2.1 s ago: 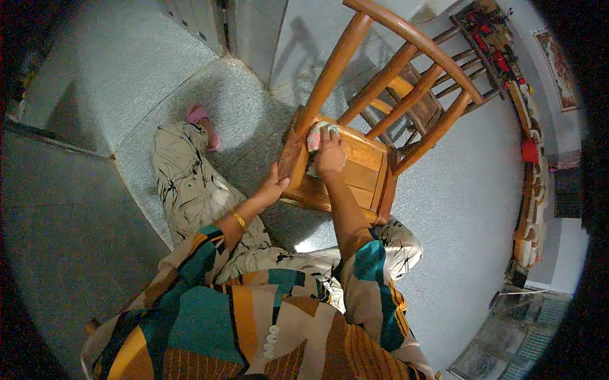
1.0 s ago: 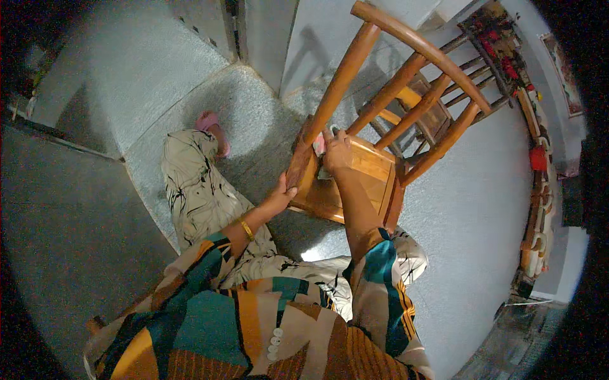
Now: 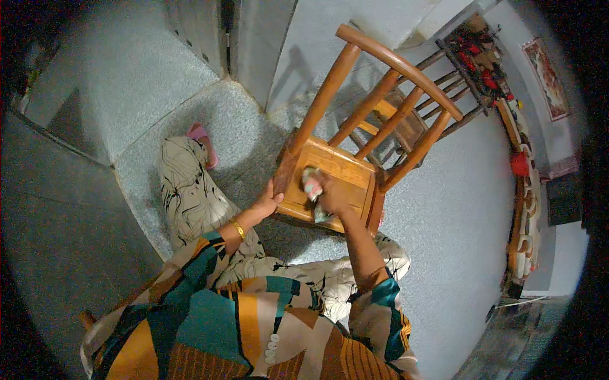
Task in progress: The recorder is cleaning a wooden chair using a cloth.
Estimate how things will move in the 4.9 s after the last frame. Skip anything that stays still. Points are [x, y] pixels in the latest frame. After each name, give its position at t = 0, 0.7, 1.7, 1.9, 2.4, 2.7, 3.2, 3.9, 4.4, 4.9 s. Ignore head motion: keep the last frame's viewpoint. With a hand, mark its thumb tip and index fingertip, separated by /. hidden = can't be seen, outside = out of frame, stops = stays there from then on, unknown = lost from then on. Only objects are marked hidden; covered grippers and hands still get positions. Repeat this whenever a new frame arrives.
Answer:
pale green and pink cloth: [313, 187] [316, 175] [279, 164] [287, 176] [284, 191] [284, 162] [277, 196] [316, 147] [309, 153] [300, 195]
left hand: [282, 195]/[271, 179] [285, 195]/[274, 177] [257, 182]/[274, 186] [263, 174]/[281, 183] [263, 173]/[282, 181] [260, 175]/[277, 181] [262, 173]/[282, 178] [285, 197]/[276, 180] [281, 196]/[272, 179] [279, 195]/[271, 178]
right hand: [314, 194]/[306, 180] [312, 182]/[311, 169] [287, 174]/[275, 155] [295, 186]/[284, 166] [295, 198]/[282, 178] [295, 171]/[282, 153] [285, 203]/[274, 186] [319, 157]/[320, 136] [308, 159]/[308, 142] [308, 206]/[302, 186]

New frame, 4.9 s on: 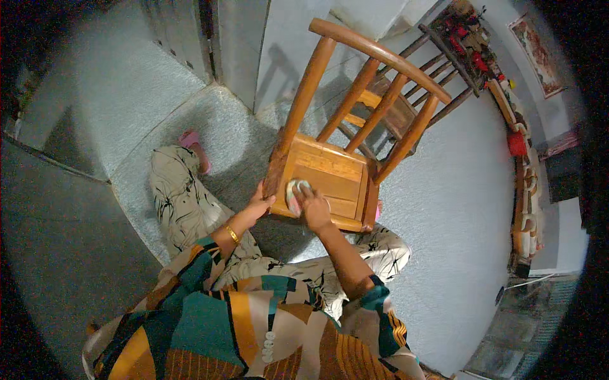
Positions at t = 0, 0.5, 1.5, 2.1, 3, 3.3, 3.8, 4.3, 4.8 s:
pale green and pink cloth: [296, 195] [337, 154] [313, 203] [354, 166] [323, 203] [383, 170] [377, 186] [352, 213] [446, 103]
left hand: [275, 197]/[265, 180] [277, 199]/[265, 181] [281, 199]/[269, 178] [264, 199]/[256, 180] [266, 196]/[256, 176] [264, 198]/[251, 181] [264, 199]/[252, 180] [268, 195]/[257, 175] [267, 195]/[260, 180]
right hand: [305, 205]/[297, 186] [341, 160]/[340, 143] [316, 210]/[315, 188] [355, 162]/[363, 158] [327, 210]/[331, 191] [359, 165]/[366, 158] [355, 176]/[361, 171] [350, 213]/[356, 198] [433, 117]/[454, 107]

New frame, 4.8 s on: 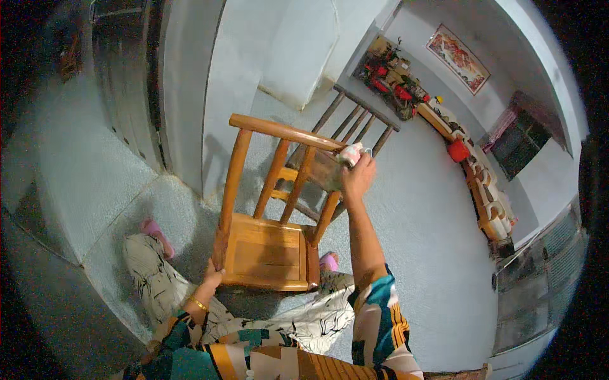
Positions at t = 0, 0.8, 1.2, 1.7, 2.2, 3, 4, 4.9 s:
pale green and pink cloth: [351, 155] [323, 226] [309, 248] [312, 272] [310, 252] [321, 270] [247, 269] [244, 273]
left hand: [223, 270]/[214, 258] [221, 271]/[208, 257] [220, 270]/[211, 255] [219, 271]/[208, 257] [220, 268]/[209, 255] [227, 262]/[213, 249] [231, 262]/[218, 248] [227, 253]/[217, 250]
right hand: [343, 170]/[358, 156] [313, 226]/[336, 221] [311, 247]/[322, 245] [305, 276]/[322, 270] [310, 244]/[321, 247] [323, 261]/[333, 264] [258, 264]/[242, 266] [247, 267]/[236, 272]

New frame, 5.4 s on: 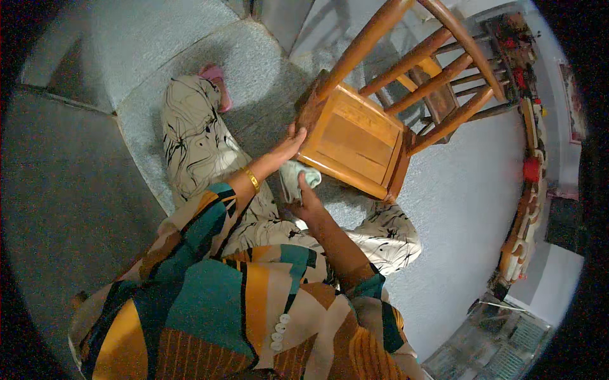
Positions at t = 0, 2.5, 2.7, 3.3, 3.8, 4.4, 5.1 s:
honey-colored wooden chair: [370, 110] [379, 128] [388, 141] [392, 150] [381, 137] [371, 123] [360, 109]
pale green and pink cloth: [297, 179] [345, 197] [333, 204] [318, 200] [365, 205] [322, 177] [358, 180]
left hand: [298, 128]/[293, 123] [321, 158]/[310, 132] [322, 170]/[312, 145] [330, 176]/[321, 154] [313, 162]/[307, 146] [313, 149]/[311, 135] [304, 139]/[300, 127]
right hand: [292, 182]/[280, 180] [361, 187]/[356, 184] [341, 193]/[336, 190] [316, 199]/[316, 194] [358, 196]/[357, 194] [327, 174]/[325, 172] [363, 178]/[371, 178]

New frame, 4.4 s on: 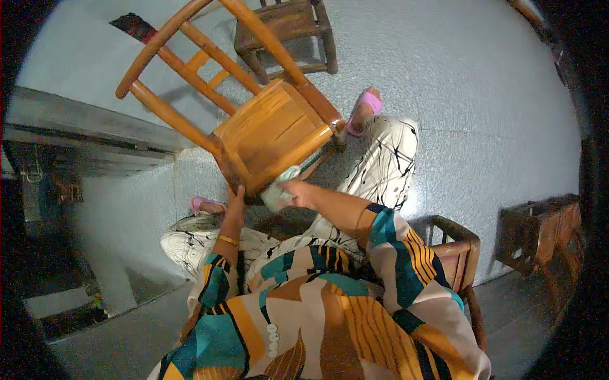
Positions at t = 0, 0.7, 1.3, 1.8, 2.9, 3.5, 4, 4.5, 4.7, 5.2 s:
honey-colored wooden chair: [251, 110] [237, 114] [231, 109] [225, 116] [249, 101] [218, 115] stops
pale green and pink cloth: [280, 190] [307, 153] [282, 169] [276, 165] [350, 124] [291, 101] [317, 117] [302, 153] [287, 190] [304, 142]
left hand: [242, 185]/[235, 177] [232, 186]/[226, 181] [231, 183]/[228, 179] [233, 181]/[233, 178] [249, 177]/[248, 172] [226, 181]/[229, 178] [224, 182]/[227, 180] [226, 180]/[230, 177] stops
right hand: [278, 184]/[278, 183] [306, 147]/[315, 136] [282, 164]/[284, 151] [275, 162]/[272, 152] [349, 121]/[367, 116] [292, 110]/[305, 92] [313, 124]/[328, 103] [298, 161]/[306, 155] [299, 182]/[298, 179] [305, 148]/[305, 136]

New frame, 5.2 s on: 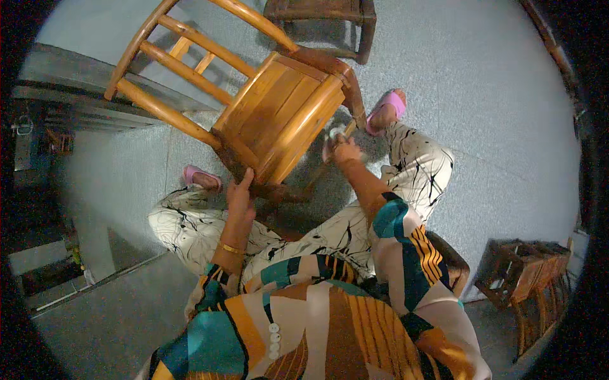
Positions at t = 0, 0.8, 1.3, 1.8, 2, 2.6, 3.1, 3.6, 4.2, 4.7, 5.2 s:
honey-colored wooden chair: [248, 95] [256, 89] [248, 93] [245, 100] [243, 96] [228, 107] [223, 109] [235, 107] [242, 109] [252, 102] [249, 106]
pale green and pink cloth: [334, 142] [359, 135] [306, 192] [280, 198] [273, 199] [282, 136] [266, 187] [344, 128] [300, 170] [334, 116] [337, 89]
left hand: [250, 171]/[249, 165] [246, 167]/[247, 165] [244, 165]/[246, 162] [245, 166]/[243, 165] [255, 163]/[257, 161] [240, 179]/[248, 175] [232, 205]/[238, 199] [229, 209]/[236, 199] [230, 207]/[233, 201] [240, 204]/[242, 201] [240, 207]/[240, 205]
right hand: [334, 149]/[336, 136] [346, 138]/[348, 134] [313, 182]/[313, 178] [275, 194]/[271, 193] [274, 195]/[268, 194] [291, 160]/[280, 131] [292, 194]/[266, 176] [361, 140]/[346, 115] [315, 182]/[306, 159] [325, 127]/[320, 97] [338, 99]/[341, 75]

